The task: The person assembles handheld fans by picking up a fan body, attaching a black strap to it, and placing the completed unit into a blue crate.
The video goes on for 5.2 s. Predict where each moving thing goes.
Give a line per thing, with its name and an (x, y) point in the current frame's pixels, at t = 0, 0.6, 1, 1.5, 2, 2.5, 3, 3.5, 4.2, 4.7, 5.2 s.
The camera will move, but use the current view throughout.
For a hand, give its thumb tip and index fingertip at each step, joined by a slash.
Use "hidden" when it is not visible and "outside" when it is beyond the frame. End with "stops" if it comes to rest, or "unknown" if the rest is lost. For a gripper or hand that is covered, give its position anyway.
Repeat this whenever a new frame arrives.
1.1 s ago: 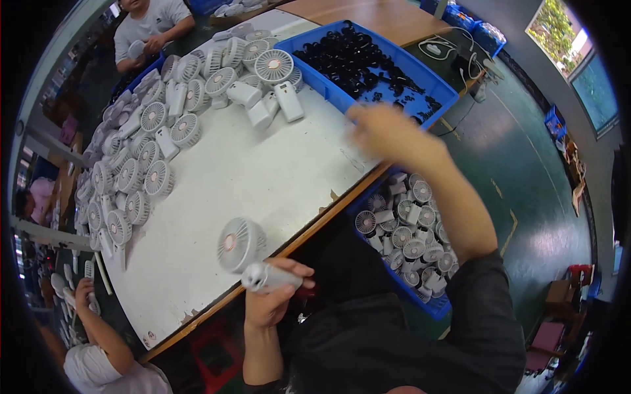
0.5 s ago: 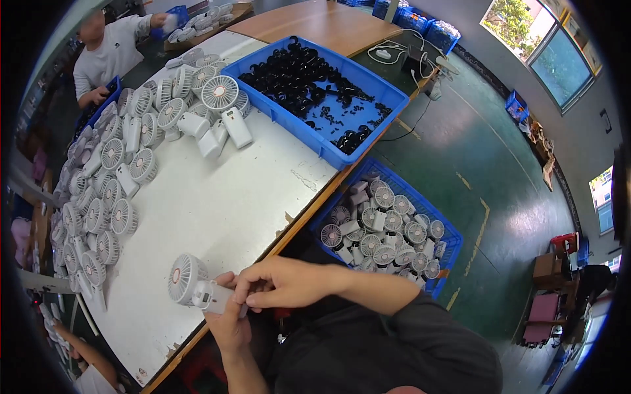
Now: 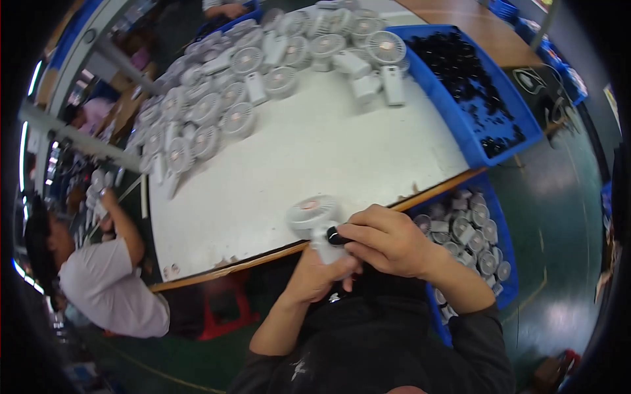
white handheld fan: (320, 229) (314, 225) (366, 231) (483, 257) (491, 293) (508, 289) (508, 289) hidden hidden hidden hidden
white handheld fan: (177, 164) (177, 164) (177, 164) (163, 166) (153, 168) (327, 250) (338, 256) (313, 235) (300, 209) (322, 232) (314, 226)
black strap clip: (336, 235) (363, 244) (379, 249) hidden hidden hidden hidden hidden hidden hidden hidden
black strap clip: hidden hidden hidden hidden hidden hidden hidden hidden (351, 216) (320, 232) (368, 238)
left hand: (353, 259)/(355, 249) (310, 227)/(345, 216) (366, 267)/(336, 201) (170, 176)/(156, 165) (165, 176)/(154, 165) (319, 262)/(325, 227) (308, 227)/(355, 228) (342, 282)/(341, 267) (336, 227)/(331, 203) (345, 269)/(355, 255) (314, 232)/(342, 219)
right hand: (353, 248)/(343, 229) (335, 261)/(324, 224) (362, 266)/(350, 240) (465, 267)/(468, 266) (480, 300)/(485, 304) (362, 271)/(357, 252) (334, 296)/(345, 277) (477, 98)/(475, 95) (354, 230)/(346, 199) (340, 246)/(328, 226) (330, 263)/(319, 225)

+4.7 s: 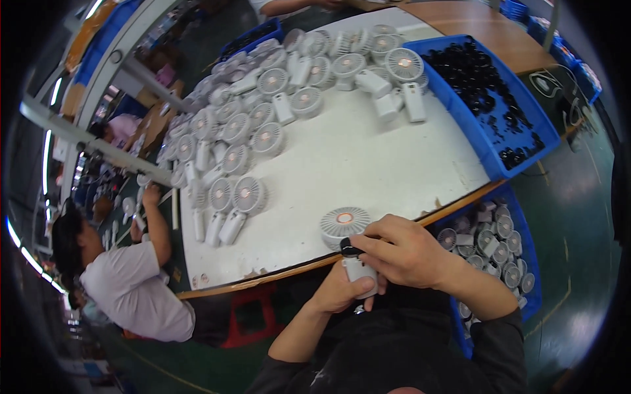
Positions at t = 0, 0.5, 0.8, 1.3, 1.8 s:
white handheld fan: (352, 246) (336, 241) (413, 232) (468, 251) (512, 284)
black strap clip: (350, 246) (394, 251) (417, 254) hidden hidden
left hand: (372, 281)/(382, 268) (344, 246)/(371, 234) (395, 271)/(371, 221) (414, 287)/(418, 264) (405, 287)/(409, 269)
right hand: (368, 260)/(357, 240) (359, 276)/(349, 239) (401, 259)/(391, 238) (440, 278)/(432, 250) (500, 289)/(497, 289)

